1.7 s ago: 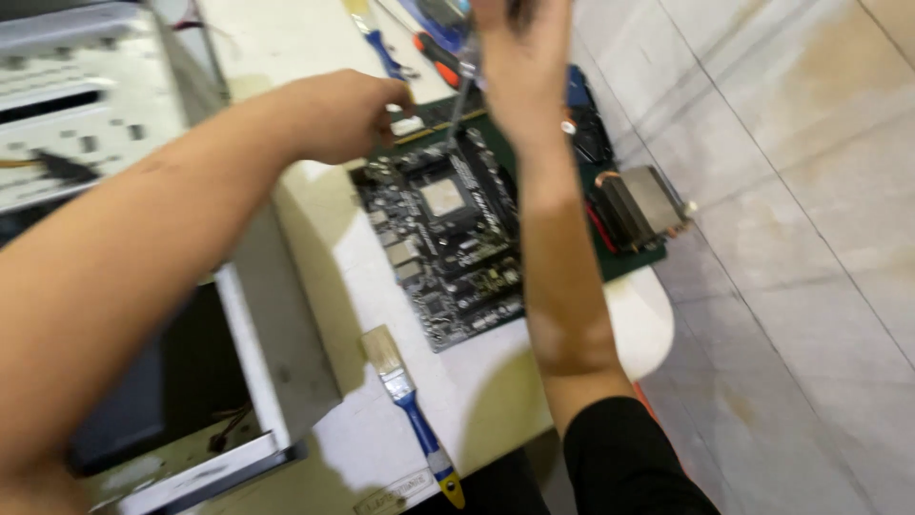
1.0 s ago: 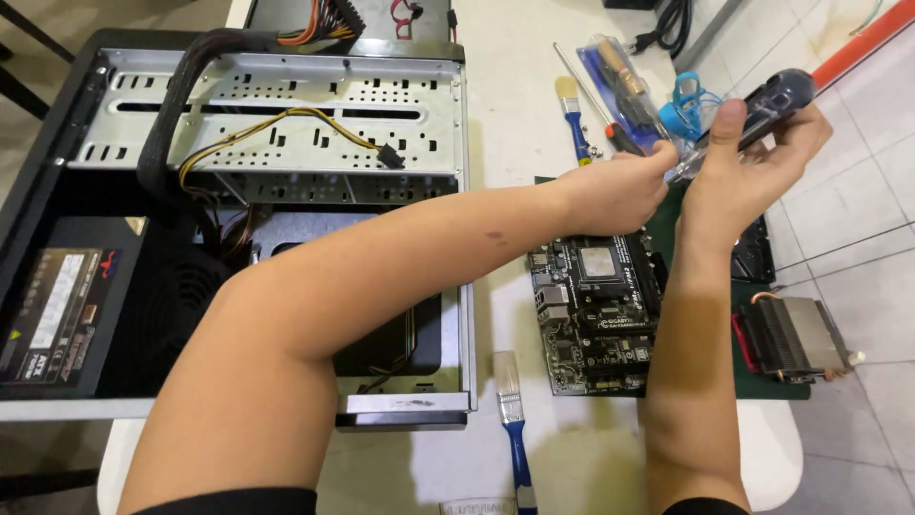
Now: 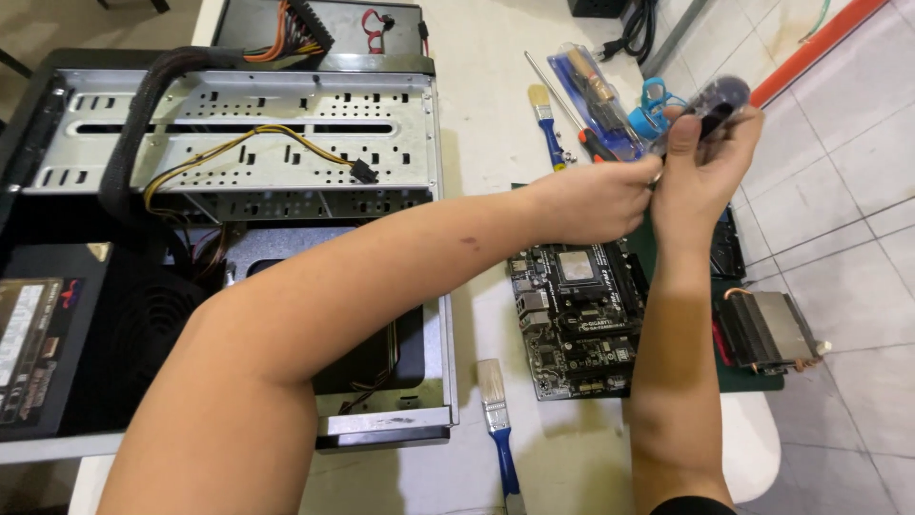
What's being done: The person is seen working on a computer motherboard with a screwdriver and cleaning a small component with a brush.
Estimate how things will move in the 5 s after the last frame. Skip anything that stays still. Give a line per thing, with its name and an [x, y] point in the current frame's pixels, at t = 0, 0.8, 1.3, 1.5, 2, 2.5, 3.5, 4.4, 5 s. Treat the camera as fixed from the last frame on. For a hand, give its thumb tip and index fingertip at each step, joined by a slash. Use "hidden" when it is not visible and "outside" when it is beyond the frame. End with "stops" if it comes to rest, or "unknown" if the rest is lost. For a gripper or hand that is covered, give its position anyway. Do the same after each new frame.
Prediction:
long screwdriver with dark translucent handle: [673, 139] [640, 145] [626, 141] [624, 146] [630, 150] [641, 150] [633, 161] [671, 165] [683, 168]
left hand: [617, 210]/[627, 197] [643, 108]/[643, 64] [640, 106]/[643, 88] [646, 124]/[626, 107] [637, 127]/[634, 103] [618, 166]/[612, 136] [607, 186]/[603, 176] [578, 197]/[572, 196] [573, 203]/[565, 202]
right hand: [694, 117]/[714, 115] [656, 120]/[655, 87] [656, 120]/[661, 90] [621, 146]/[659, 108] [647, 131]/[648, 98] [625, 127]/[703, 114] [667, 133]/[689, 79] [731, 130]/[732, 89] [715, 100]/[777, 99]

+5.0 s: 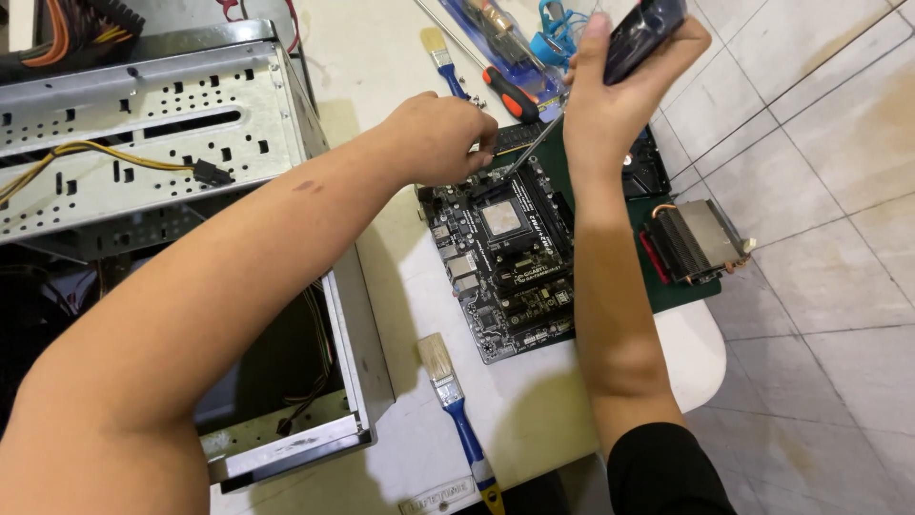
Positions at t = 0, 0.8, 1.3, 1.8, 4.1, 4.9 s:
long screwdriver with dark translucent handle: [578, 97] [558, 87] [558, 83] [562, 80] [540, 66] [583, 58]
left hand: [486, 155]/[479, 156] [485, 162]/[471, 162] [481, 168]/[467, 170] [479, 171]/[466, 170] outside [473, 93]/[494, 85]
right hand: [593, 12]/outside [598, 30]/[579, 4] [606, 37]/[564, 24] [617, 24]/outside [571, 55]/outside [581, 18]/outside

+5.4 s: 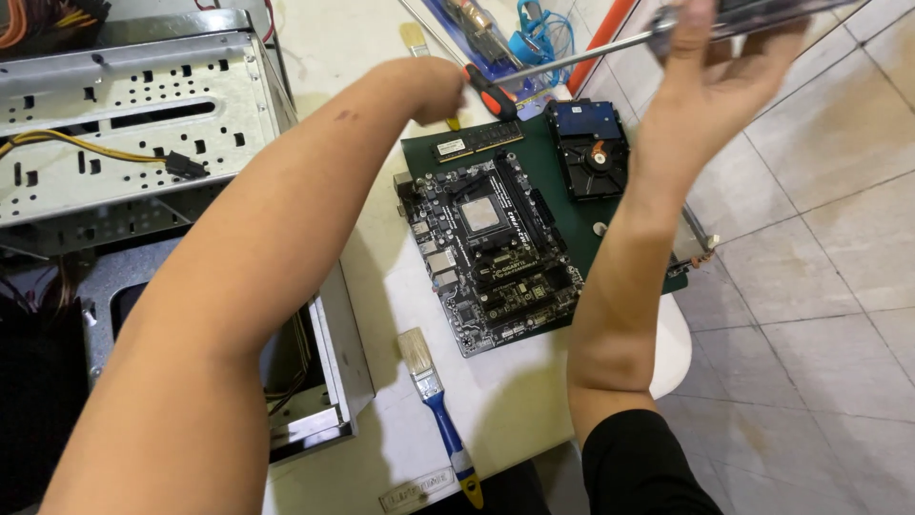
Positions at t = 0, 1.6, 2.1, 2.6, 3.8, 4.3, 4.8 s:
long screwdriver with dark translucent handle: [655, 34] [697, 80] [474, 152] [370, 233] [379, 263] stops
large paintbrush with blue and yellow handle: [437, 409] [437, 409] [437, 409] [437, 409] [459, 385] [471, 373] [534, 372]
small black plastic cooler bracket: [470, 187] [470, 187] [470, 187] [470, 187] [470, 187] [507, 195] [569, 207]
left hand: [449, 107]/[455, 113] [410, 154]/[419, 147] unknown
right hand: [696, 7]/outside [722, 47]/[803, 32] [458, 103]/[498, 43] [369, 222]/[358, 164] [500, 433]/[507, 418] [517, 411]/[522, 389] [619, 385]/[596, 363]

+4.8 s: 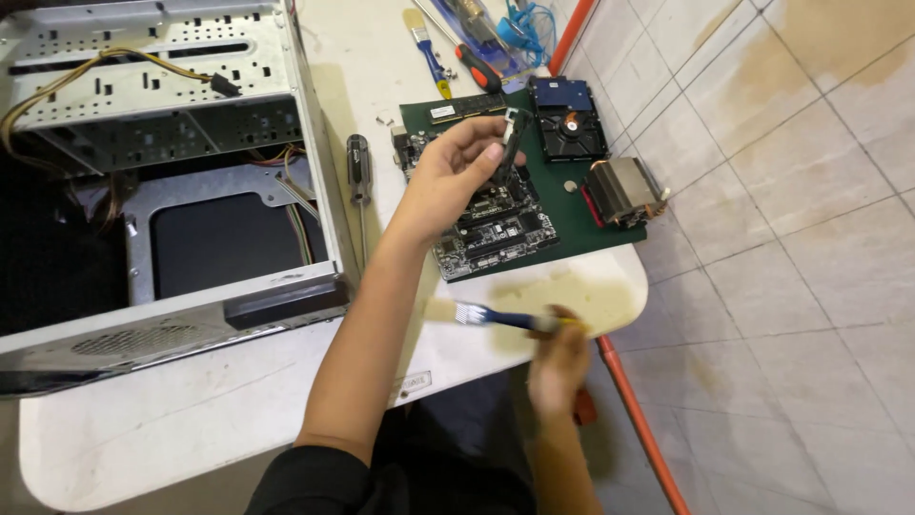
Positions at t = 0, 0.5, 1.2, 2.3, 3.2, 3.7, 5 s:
large paintbrush with blue and yellow handle: [497, 318] [729, 330] [656, 359] [685, 399] [659, 370] [607, 358] [679, 367]
small black plastic cooler bracket: [510, 146] [568, 163] [572, 167] [624, 244] [603, 221] [580, 190] [568, 193]
left hand: [500, 146]/[506, 125] [553, 166]/[572, 137] [551, 178]/[572, 149] [602, 242]/[636, 222] [582, 234]/[586, 195] [565, 218]/[576, 170] [556, 195]/[585, 172]
right hand: [569, 326]/[551, 309] [831, 451]/[801, 390] [726, 384]/[696, 355] [737, 501]/[727, 442] [703, 468]/[697, 419] [646, 431]/[638, 389] [720, 457]/[709, 398]

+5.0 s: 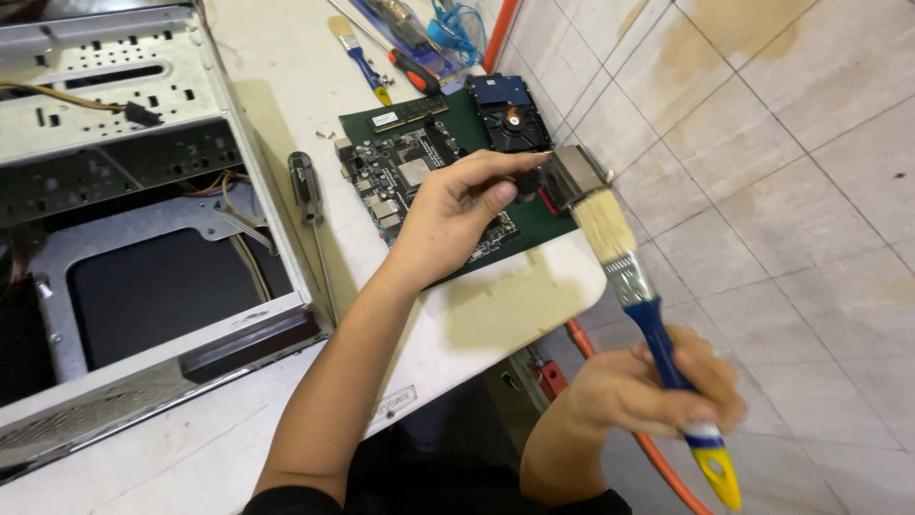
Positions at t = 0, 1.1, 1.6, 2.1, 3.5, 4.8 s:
large paintbrush with blue and yellow handle: [653, 332] [668, 306] [751, 407] [704, 394] [661, 369] [627, 353]
small black plastic cooler bracket: [526, 180] [577, 249] [595, 261] [575, 246] [514, 187] [540, 201]
left hand: [515, 184]/[539, 158] [574, 246]/[599, 238] [589, 257]/[614, 252] [564, 245]/[588, 236] [505, 194]/[511, 157] [536, 212]/[533, 177]
right hand: [706, 408]/[684, 356] [737, 312]/[701, 310] [832, 450]/[798, 419] [713, 365]/[698, 375] [673, 410]/[708, 398] [632, 391]/[648, 375]

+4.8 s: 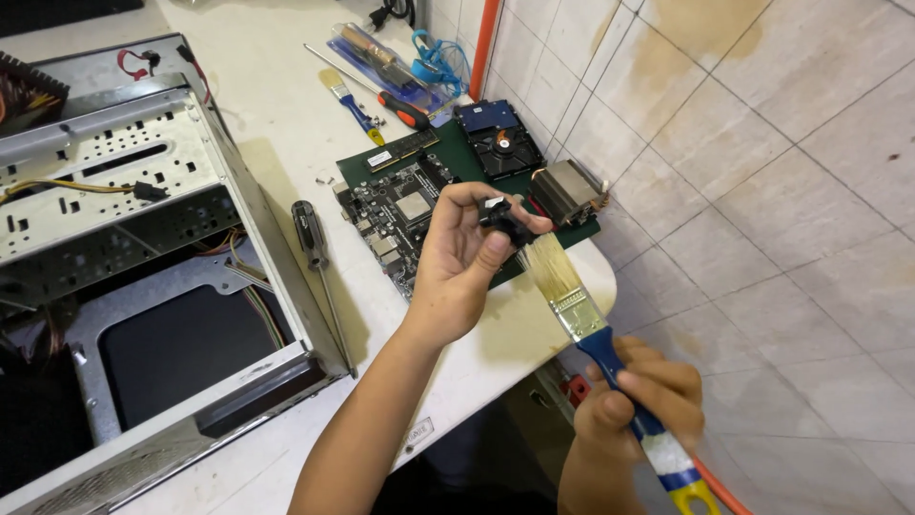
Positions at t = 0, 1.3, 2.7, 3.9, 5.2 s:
large paintbrush with blue and yellow handle: [612, 365] [614, 175] [634, 235] [653, 211] [667, 298]
small black plastic cooler bracket: [506, 225] [460, 141] [490, 173] [480, 177] [446, 186]
left hand: [502, 237]/[499, 203] [456, 142]/[452, 115] [483, 182]/[488, 146] [481, 205]/[467, 150] [455, 197]/[435, 145]
right hand: [619, 403]/[637, 385] [561, 130]/[567, 172] [655, 195]/[651, 217] [701, 208]/[689, 233] [740, 322]/[706, 301]

